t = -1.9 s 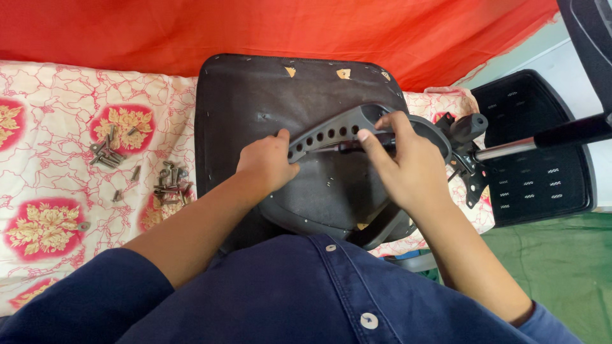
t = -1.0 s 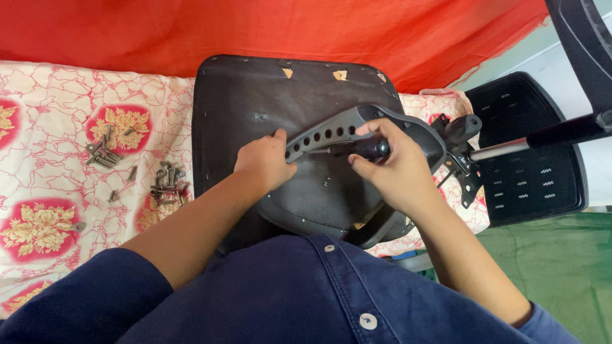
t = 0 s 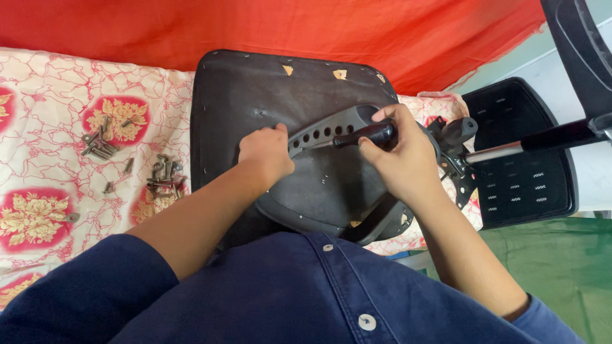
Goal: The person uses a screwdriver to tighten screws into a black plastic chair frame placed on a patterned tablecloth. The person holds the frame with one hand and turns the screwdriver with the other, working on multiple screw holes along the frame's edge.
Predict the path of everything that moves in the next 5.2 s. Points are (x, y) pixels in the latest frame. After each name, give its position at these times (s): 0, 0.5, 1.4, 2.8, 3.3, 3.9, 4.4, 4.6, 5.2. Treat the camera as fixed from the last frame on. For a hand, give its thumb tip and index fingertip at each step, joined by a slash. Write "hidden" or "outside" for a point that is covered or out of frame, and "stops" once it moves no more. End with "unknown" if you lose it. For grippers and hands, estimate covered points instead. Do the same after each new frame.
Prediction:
black-handled screwdriver: (352, 139) (351, 139) (350, 140) (347, 151) (345, 150) (347, 146) (351, 144) (347, 145) (348, 150)
right hand: (361, 140)/(378, 123) (364, 139)/(371, 126) (355, 146)/(373, 121) (358, 151)/(377, 135) (358, 145)/(369, 140) (357, 144)/(376, 128) (365, 141)/(381, 129) (362, 140)/(375, 137) (362, 140)/(373, 144)

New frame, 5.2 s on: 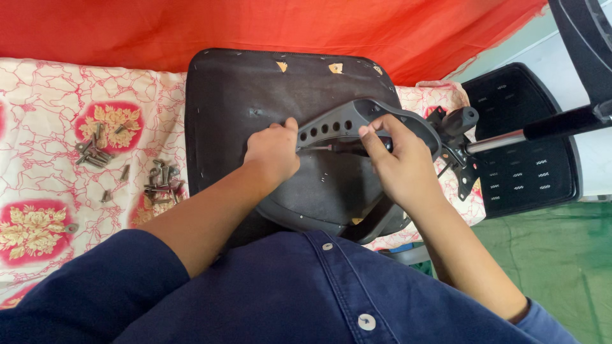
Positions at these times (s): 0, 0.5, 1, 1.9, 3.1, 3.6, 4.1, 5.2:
black-handled screwdriver: (348, 147) (347, 150) (348, 140) (351, 142) (352, 142) (353, 142) (351, 142) (332, 138)
black plastic armrest frame with holes: (338, 121) (337, 121) (337, 122) (338, 122) (339, 120) (340, 120) (339, 121) (316, 117)
left hand: (289, 158)/(286, 135) (288, 159)/(287, 135) (290, 161)/(285, 137) (290, 158)/(287, 136) (288, 158)/(288, 134) (291, 157)/(290, 135) (291, 157)/(289, 133) (269, 159)/(260, 132)
right hand: (362, 136)/(373, 140) (367, 139)/(371, 141) (360, 141)/(374, 124) (357, 144)/(376, 123) (374, 125)/(374, 138) (372, 135)/(374, 134) (372, 141)/(376, 139) (342, 145)/(354, 123)

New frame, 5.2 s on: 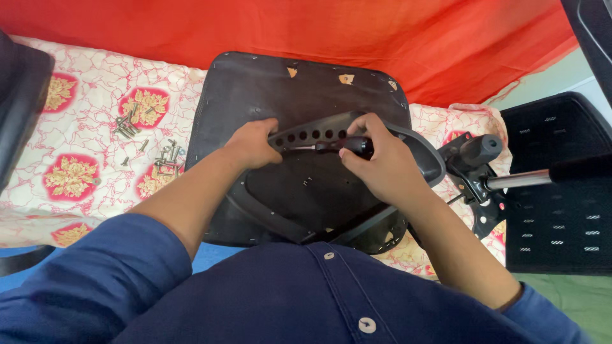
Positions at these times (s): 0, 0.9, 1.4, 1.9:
black-handled screwdriver: (333, 146) (316, 136) (321, 148) (333, 146)
left hand: (278, 161)/(273, 135) (268, 155)/(272, 127) (275, 165)/(276, 138) (285, 161)/(289, 135)
right hand: (341, 154)/(356, 135) (325, 139)/(337, 129) (327, 159)/(339, 139) (339, 153)/(355, 139)

